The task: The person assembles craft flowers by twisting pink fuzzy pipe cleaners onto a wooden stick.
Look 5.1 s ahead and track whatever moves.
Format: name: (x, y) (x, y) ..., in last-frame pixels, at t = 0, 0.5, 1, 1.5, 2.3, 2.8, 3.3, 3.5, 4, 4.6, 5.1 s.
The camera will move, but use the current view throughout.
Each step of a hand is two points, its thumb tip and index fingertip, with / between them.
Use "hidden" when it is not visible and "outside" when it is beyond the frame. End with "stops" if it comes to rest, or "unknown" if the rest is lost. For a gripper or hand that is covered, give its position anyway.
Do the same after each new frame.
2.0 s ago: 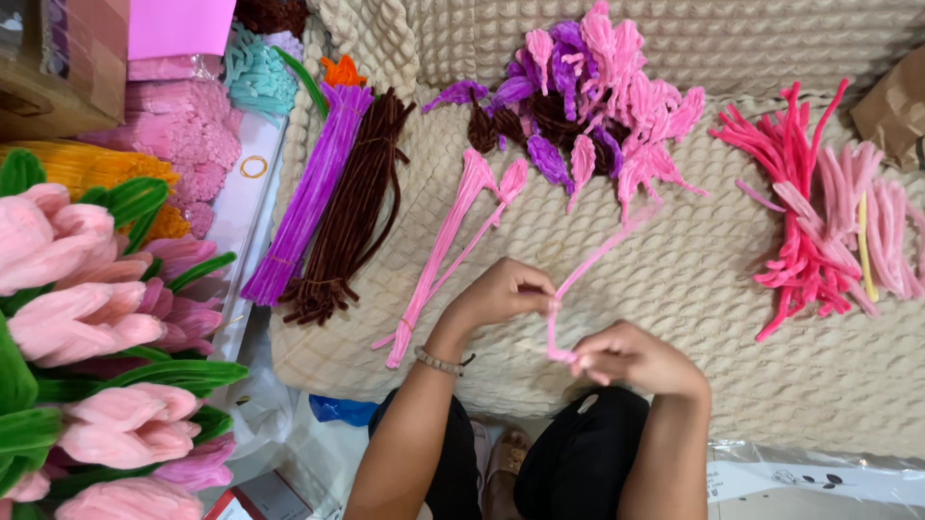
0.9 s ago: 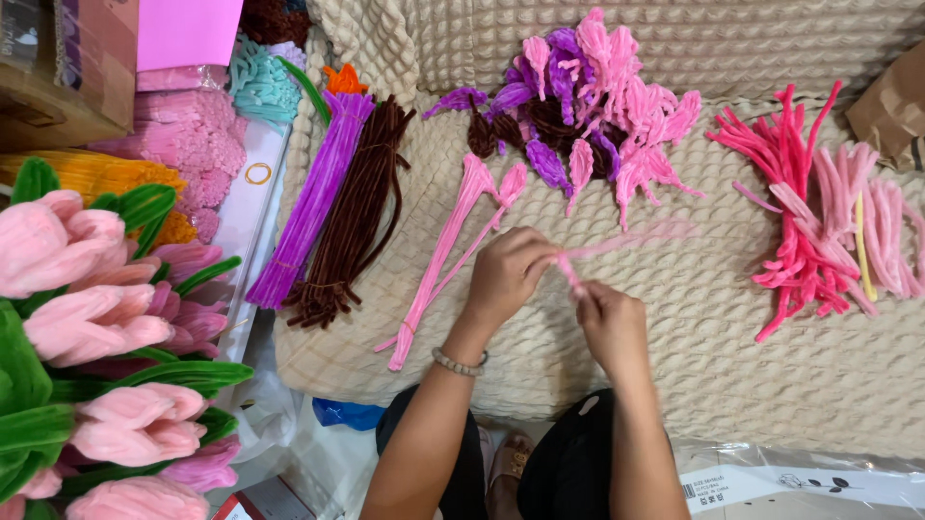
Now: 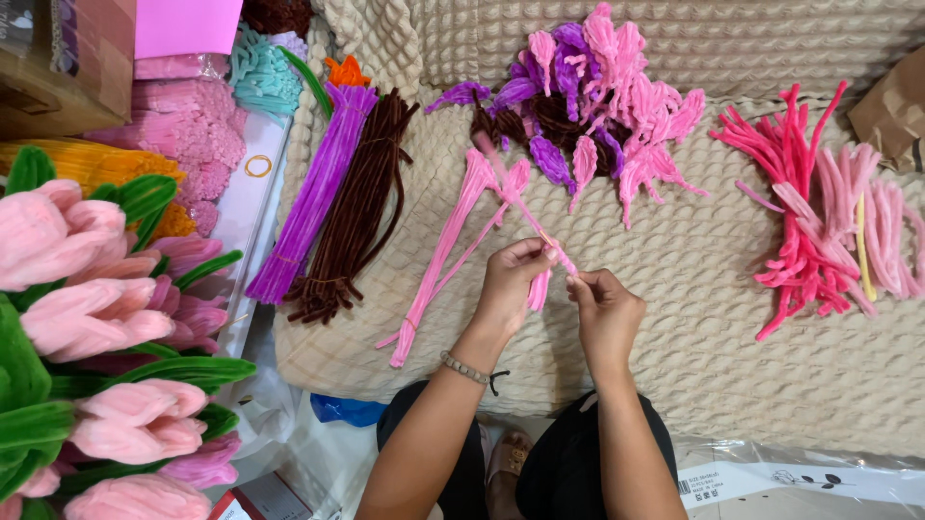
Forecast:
pink pipe cleaner petal bundle: (552, 248) (558, 251) (562, 244) (563, 245) (457, 238) (453, 242) (534, 246) (546, 241) (553, 259) (561, 262) (561, 276)
thin wooden stick: (567, 263) (575, 273) (581, 268) (578, 267) (598, 254) (550, 265) (549, 300) (548, 315) (546, 352) (554, 347) (561, 342)
left hand: (560, 251)/(558, 241) (553, 244)/(554, 236) (562, 246)/(568, 239) (573, 257)/(579, 247) (429, 216)/(469, 202) (417, 227)/(450, 201) (527, 219)/(557, 236) (536, 231)/(567, 246) (556, 246)/(557, 265) (565, 264)/(564, 282) (567, 276)/(567, 290)
right hand: (572, 278)/(571, 278) (598, 298)/(581, 287) (590, 294)/(586, 283) (577, 276)/(574, 259) (599, 281)/(583, 260) (556, 285)/(536, 266) (589, 316)/(576, 345) (605, 286)/(595, 301) (561, 351)/(562, 373) (600, 288)/(590, 314) (571, 342)/(580, 371)

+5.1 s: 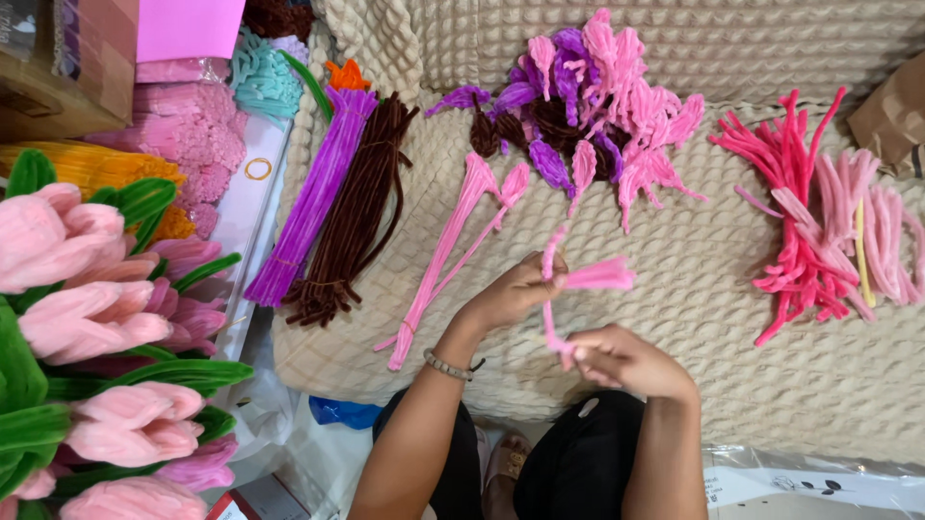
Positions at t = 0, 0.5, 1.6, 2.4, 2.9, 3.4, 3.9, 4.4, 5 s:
pink pipe cleaner petal bundle: (561, 282) (564, 263) (553, 251) (553, 248) (560, 275) (563, 262) (560, 286) (557, 297) (569, 270)
thin wooden stick: (561, 348) (600, 291) (562, 274) (560, 276) (581, 289) (589, 291) (590, 301) (585, 312) (657, 348)
left hand: (567, 282)/(567, 296) (564, 261)/(582, 276) (550, 244)/(565, 261) (552, 249)/(560, 220) (564, 273)/(564, 287) (562, 267)/(574, 277) (557, 280)/(558, 302) (550, 295)/(549, 324) (563, 280)/(561, 298)
right hand: (571, 348)/(579, 377) (600, 311)/(583, 322) (600, 286)/(589, 283) (592, 291)/(585, 284) (602, 301)/(595, 298) (600, 305)/(587, 310) (595, 314)/(592, 307) (588, 317)/(595, 311) (590, 273)/(590, 273)

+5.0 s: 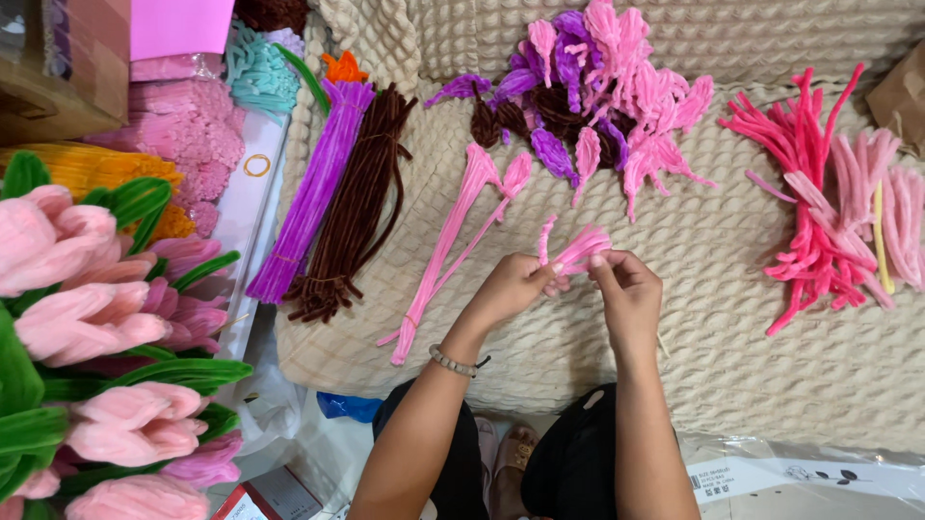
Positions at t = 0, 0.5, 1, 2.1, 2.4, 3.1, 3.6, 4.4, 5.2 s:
pink pipe cleaner petal bundle: (572, 256) (575, 259) (582, 296) (602, 266) (605, 265) (601, 271) (596, 272) (602, 268) (609, 275)
left hand: (565, 266)/(564, 284) (557, 268)/(563, 289) (562, 306)/(560, 322) (579, 280)/(580, 263) (577, 272)/(582, 259) (575, 273)/(577, 260) (570, 262)/(565, 252) (576, 264)/(574, 251) (592, 277)/(592, 265)
right hand: (594, 258)/(593, 258) (653, 250)/(650, 259) (600, 255)/(600, 261) (597, 260)/(594, 274) (592, 267)/(595, 272) (593, 268)/(601, 262) (582, 273)/(593, 260) (591, 263)/(600, 259) (610, 260)/(613, 261)

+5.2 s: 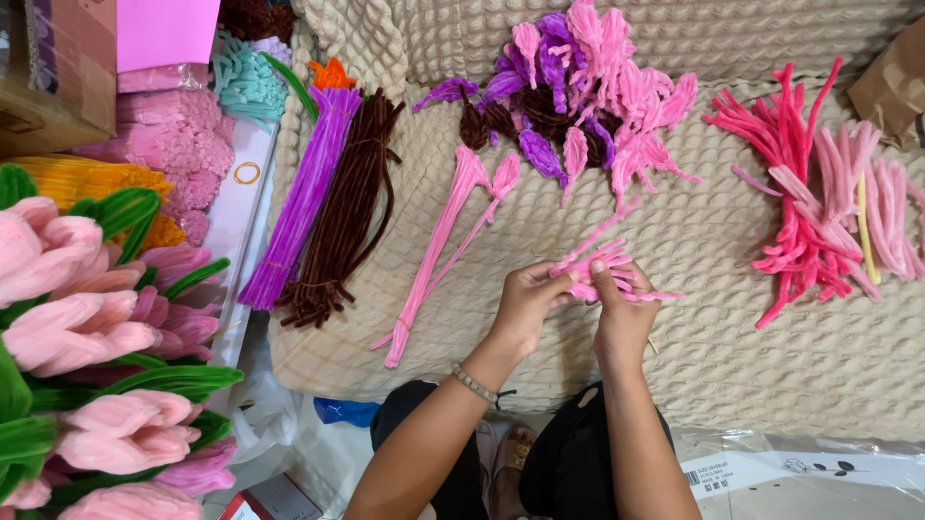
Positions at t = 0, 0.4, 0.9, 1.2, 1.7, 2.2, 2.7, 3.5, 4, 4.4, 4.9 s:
pink pipe cleaner petal bundle: (596, 274) (586, 269) (593, 268) (584, 269) (582, 268) (581, 273) (585, 273) (574, 272) (568, 279) (567, 291) (568, 311)
left hand: (579, 276)/(579, 265) (564, 259)/(566, 254) (581, 278)/(584, 268) (574, 292)/(575, 284) (586, 286)/(590, 280) (575, 286)/(576, 281) (567, 285)/(576, 283) (582, 286)/(578, 277) (571, 302)/(575, 283) (581, 314)/(586, 308) (583, 343)/(590, 349)
right hand: (596, 259)/(599, 260) (588, 262)/(585, 258) (609, 264)/(614, 258) (589, 269)/(603, 245) (587, 271)/(593, 263) (602, 261)/(602, 253) (601, 262)/(602, 250) (590, 269)/(587, 269) (583, 270)/(572, 283) (571, 265)/(565, 301) (577, 277)/(533, 276)

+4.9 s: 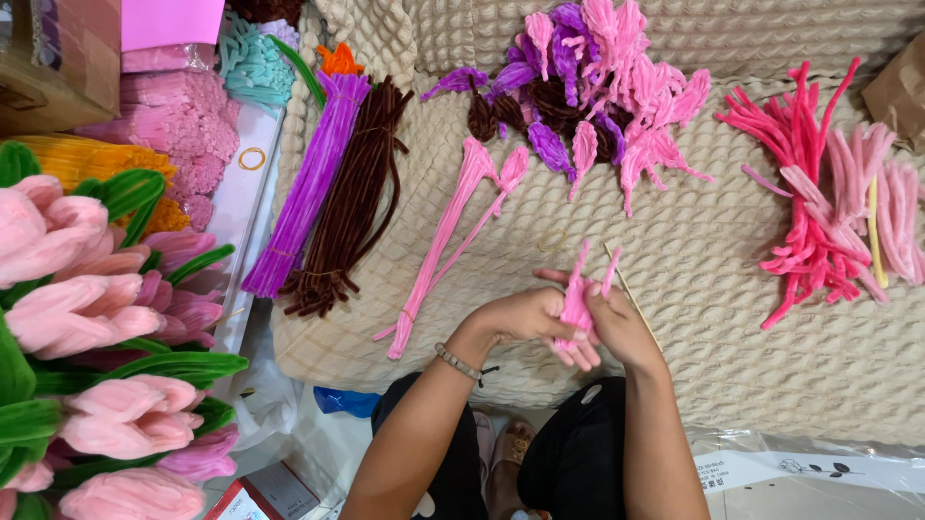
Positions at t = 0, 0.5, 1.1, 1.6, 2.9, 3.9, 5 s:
pink pipe cleaner petal bundle: (577, 306) (610, 292) (547, 256) (546, 275) (551, 255) (548, 252) (550, 314)
left hand: (591, 339)/(597, 346) (567, 253)/(585, 246) (544, 215)/(580, 201) (568, 248)/(602, 236) (582, 256)/(617, 242) (579, 247)/(612, 228) (575, 308)/(573, 321)
right hand: (588, 273)/(542, 270) (661, 263)/(624, 275) (613, 260)/(612, 244) (547, 290)/(541, 317) (576, 275)/(566, 269) (567, 276)/(574, 271) (588, 310)/(584, 305)

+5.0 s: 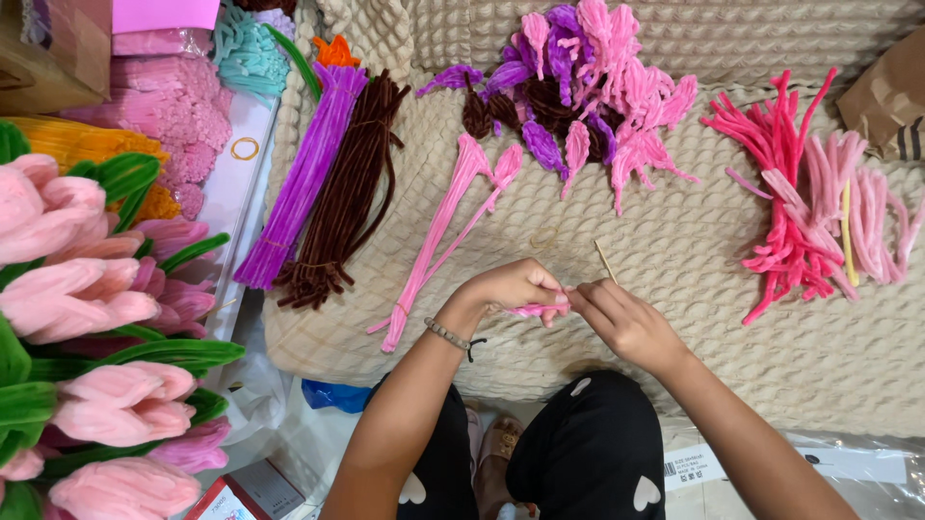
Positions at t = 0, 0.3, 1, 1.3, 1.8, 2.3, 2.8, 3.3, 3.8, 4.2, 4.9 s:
pink pipe cleaner petal bundle: (541, 308) (554, 313) (574, 307) (575, 301) (584, 298) (569, 301) (567, 298) (571, 284) (559, 290) (549, 318) (565, 296)
left hand: (564, 303)/(562, 315) (573, 313)/(568, 326) (578, 313)/(576, 315) (580, 308)/(576, 308) (579, 305)/(581, 307) (578, 299)/(585, 303) (577, 290)/(589, 294) (568, 282)/(575, 287) (565, 284)/(573, 282) (579, 305)/(584, 308) (566, 298)/(566, 302)
right hand: (578, 303)/(574, 298) (593, 312)/(585, 307) (589, 311)/(587, 322) (591, 308)/(584, 309) (602, 302)/(594, 290) (597, 292)/(597, 279) (588, 296)/(587, 295) (578, 298)/(579, 302) (594, 289)/(600, 272) (592, 307)/(579, 304) (577, 298)/(584, 300)

